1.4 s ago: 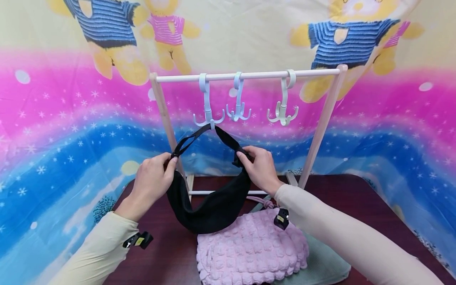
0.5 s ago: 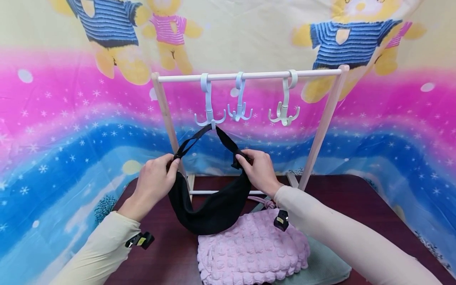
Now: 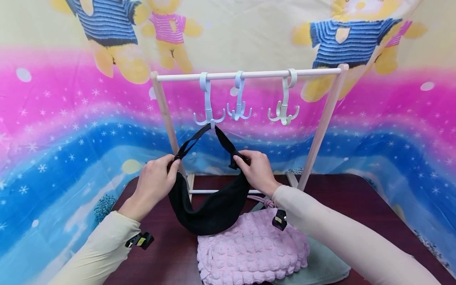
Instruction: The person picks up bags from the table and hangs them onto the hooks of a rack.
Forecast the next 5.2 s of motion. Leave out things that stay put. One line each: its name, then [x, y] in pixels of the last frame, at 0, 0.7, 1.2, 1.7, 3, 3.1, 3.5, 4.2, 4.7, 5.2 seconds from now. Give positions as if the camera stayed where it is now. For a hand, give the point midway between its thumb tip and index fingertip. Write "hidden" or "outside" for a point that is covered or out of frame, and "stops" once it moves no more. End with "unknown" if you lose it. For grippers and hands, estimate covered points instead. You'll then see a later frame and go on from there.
left hand: [181, 163] [181, 165] [182, 166] [183, 168] [179, 174] [179, 175] [180, 181] [179, 190] [179, 188] [178, 182]
right hand: [235, 156] [235, 157] [237, 158] [238, 158] [242, 166] [243, 167] [244, 172] [239, 187] [238, 186] [238, 183]

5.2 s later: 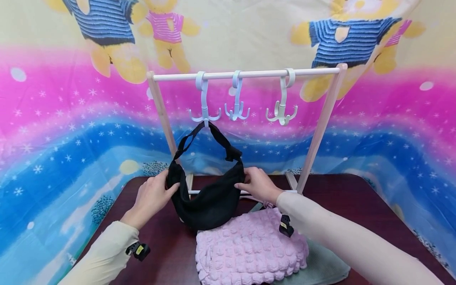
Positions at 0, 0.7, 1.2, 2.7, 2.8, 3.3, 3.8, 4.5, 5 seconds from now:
left hand: [176, 183] [175, 179] [174, 176] [172, 179] [172, 180] [172, 181] [171, 181] [170, 181] [169, 176]

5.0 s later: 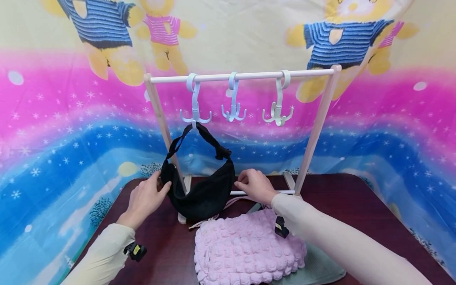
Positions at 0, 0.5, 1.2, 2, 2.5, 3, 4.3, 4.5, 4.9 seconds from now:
left hand: [167, 178] [166, 178] [164, 179] [166, 185] [168, 186] [171, 187] [176, 194] [178, 196] [182, 199]
right hand: [238, 184] [243, 182] [247, 187] [250, 188] [253, 191] [256, 192] [266, 198] [268, 200] [271, 201]

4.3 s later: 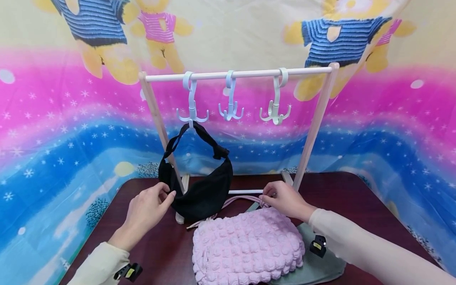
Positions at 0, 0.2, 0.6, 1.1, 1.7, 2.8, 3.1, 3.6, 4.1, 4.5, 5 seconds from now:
left hand: [173, 194] [175, 196] [179, 199] [180, 200] [186, 201] [201, 217] [202, 219] [206, 223] [209, 222] [210, 221] [212, 219]
right hand: [264, 197] [266, 199] [269, 200] [269, 200] [272, 202] [273, 208] [272, 209] [271, 211] [271, 212] [270, 210] [269, 207]

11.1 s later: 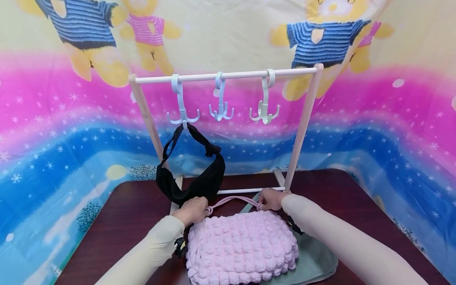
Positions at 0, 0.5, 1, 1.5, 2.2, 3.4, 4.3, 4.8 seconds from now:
left hand: [208, 213] [209, 212] [208, 212] [209, 212] [210, 211] [208, 205] [207, 200] [207, 199]
right hand: [263, 211] [262, 211] [264, 211] [263, 210] [264, 206] [263, 197] [265, 196] [267, 195]

